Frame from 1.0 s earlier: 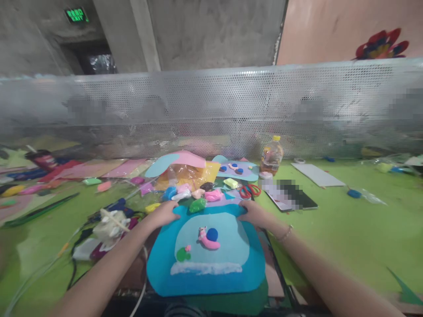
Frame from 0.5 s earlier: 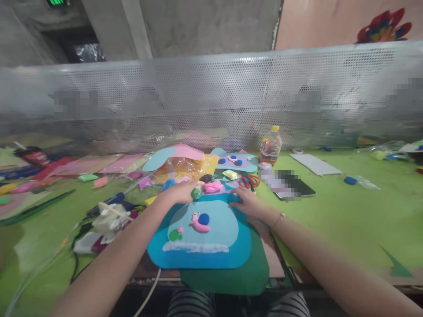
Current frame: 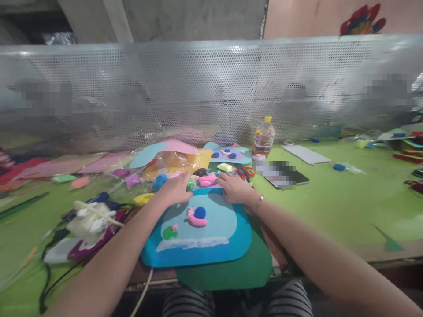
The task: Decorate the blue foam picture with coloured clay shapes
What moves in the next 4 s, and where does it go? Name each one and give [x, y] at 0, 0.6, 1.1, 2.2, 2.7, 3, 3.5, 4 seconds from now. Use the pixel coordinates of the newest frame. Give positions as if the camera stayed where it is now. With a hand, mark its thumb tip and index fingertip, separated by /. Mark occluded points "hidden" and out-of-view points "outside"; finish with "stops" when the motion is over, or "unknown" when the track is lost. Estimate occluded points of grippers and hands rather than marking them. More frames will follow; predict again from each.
green clay packet: [190, 185] [204, 188] [207, 191] [207, 192] [202, 187] [198, 183] [194, 187] [186, 198]
thin green clay strip: hidden hidden hidden hidden [230, 169] [215, 179] [218, 179] hidden
blue foam picture: [198, 225] [207, 225] stops
left hand: [188, 193]/[191, 183] [202, 194]/[203, 187] [205, 197]/[207, 191] [207, 200]/[211, 191] [201, 193]/[203, 186] [199, 188]/[197, 180] [197, 191]/[191, 181] [219, 199]/[224, 196]
right hand: [223, 190]/[217, 186] [214, 188]/[213, 185] [212, 194]/[212, 195] [213, 194]/[210, 199] [229, 173]/[225, 174] [221, 183]/[214, 183] [223, 180]/[215, 180] [217, 197]/[205, 188]

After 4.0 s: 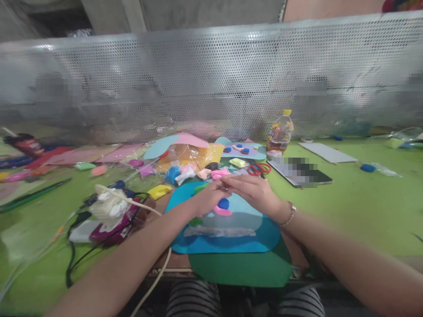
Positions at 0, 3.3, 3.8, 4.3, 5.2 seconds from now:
left hand: [235, 193]/[241, 190] [227, 177]/[227, 172] unknown

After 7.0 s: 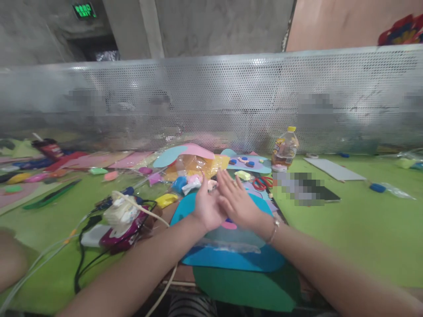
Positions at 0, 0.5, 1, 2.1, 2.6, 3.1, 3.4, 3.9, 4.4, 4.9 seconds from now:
left hand: [211, 179]/[229, 177] [209, 175]/[228, 178] [234, 187]/[232, 187] [228, 181]/[227, 183] [233, 186]/[234, 187] [214, 177]/[237, 179] [215, 178]/[237, 181] [216, 177]/[236, 182] [214, 177]/[239, 180] [220, 177]/[240, 181]
right hand: [219, 198]/[218, 173] [224, 191]/[222, 170] [232, 181]/[226, 168] [230, 182]/[225, 184] [232, 183]/[230, 161] [224, 191]/[224, 166] [226, 191]/[226, 167] [226, 191]/[227, 166] [233, 183]/[235, 161] [234, 181]/[231, 164]

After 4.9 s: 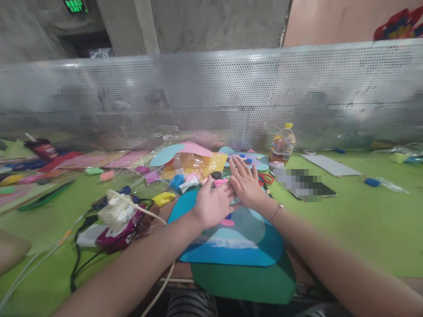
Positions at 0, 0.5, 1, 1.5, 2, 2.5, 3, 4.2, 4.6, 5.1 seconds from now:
thin green clay strip: hidden [230, 184] [227, 189] [230, 182] [241, 185] [244, 207] [243, 208] [244, 208] [248, 202] [253, 221]
left hand: [217, 174]/[236, 178] [233, 184]/[231, 186] [230, 181]/[230, 183] [233, 185]/[235, 185] [231, 181]/[234, 186] [240, 195]/[246, 195] [256, 237]/[253, 225] [254, 242]/[249, 223] [249, 217]/[246, 221] [252, 239]/[249, 238]
right hand: [231, 178]/[228, 161] [230, 176]/[224, 171] [227, 178]/[225, 184] [229, 176]/[230, 181] [235, 181]/[234, 178] [241, 202]/[240, 199] [243, 206]/[240, 203] [247, 203]/[242, 204] [249, 197]/[247, 198] [250, 214]/[251, 216]

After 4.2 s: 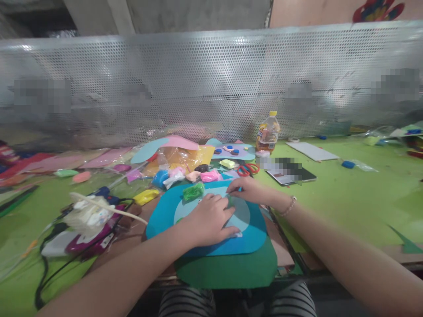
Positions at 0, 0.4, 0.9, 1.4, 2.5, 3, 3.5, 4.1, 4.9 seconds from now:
thin green clay strip: [229, 199] [233, 193] [237, 212] [238, 213] [236, 215] [235, 214] [234, 219] stops
left hand: [239, 232]/[234, 214] [232, 209]/[230, 212] [236, 229]/[233, 229] [236, 233]/[232, 229] [237, 242]/[232, 233] stops
right hand: [232, 194]/[228, 196] [233, 188]/[232, 189] [235, 205]/[235, 207] [235, 204]/[234, 204] [235, 206]/[233, 206] [226, 193]/[220, 186] [224, 194]/[216, 179] [223, 196]/[216, 183] [221, 194]/[218, 182]

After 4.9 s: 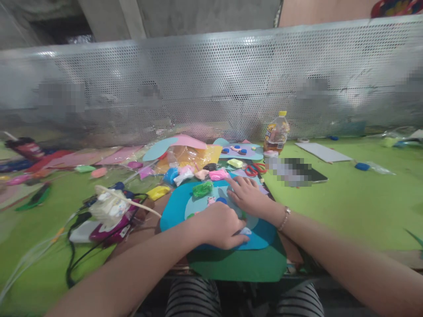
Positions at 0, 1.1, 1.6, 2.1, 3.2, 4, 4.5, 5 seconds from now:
left hand: [246, 241]/[237, 229] [246, 241]/[234, 229] [247, 242]/[236, 229] [246, 242]/[235, 229] [248, 232]/[238, 226] [248, 229]/[235, 223] stops
right hand: [229, 192]/[226, 180] [224, 200]/[220, 183] [224, 201]/[220, 182] [224, 201]/[220, 182] [227, 194]/[223, 179] [227, 193]/[225, 178] stops

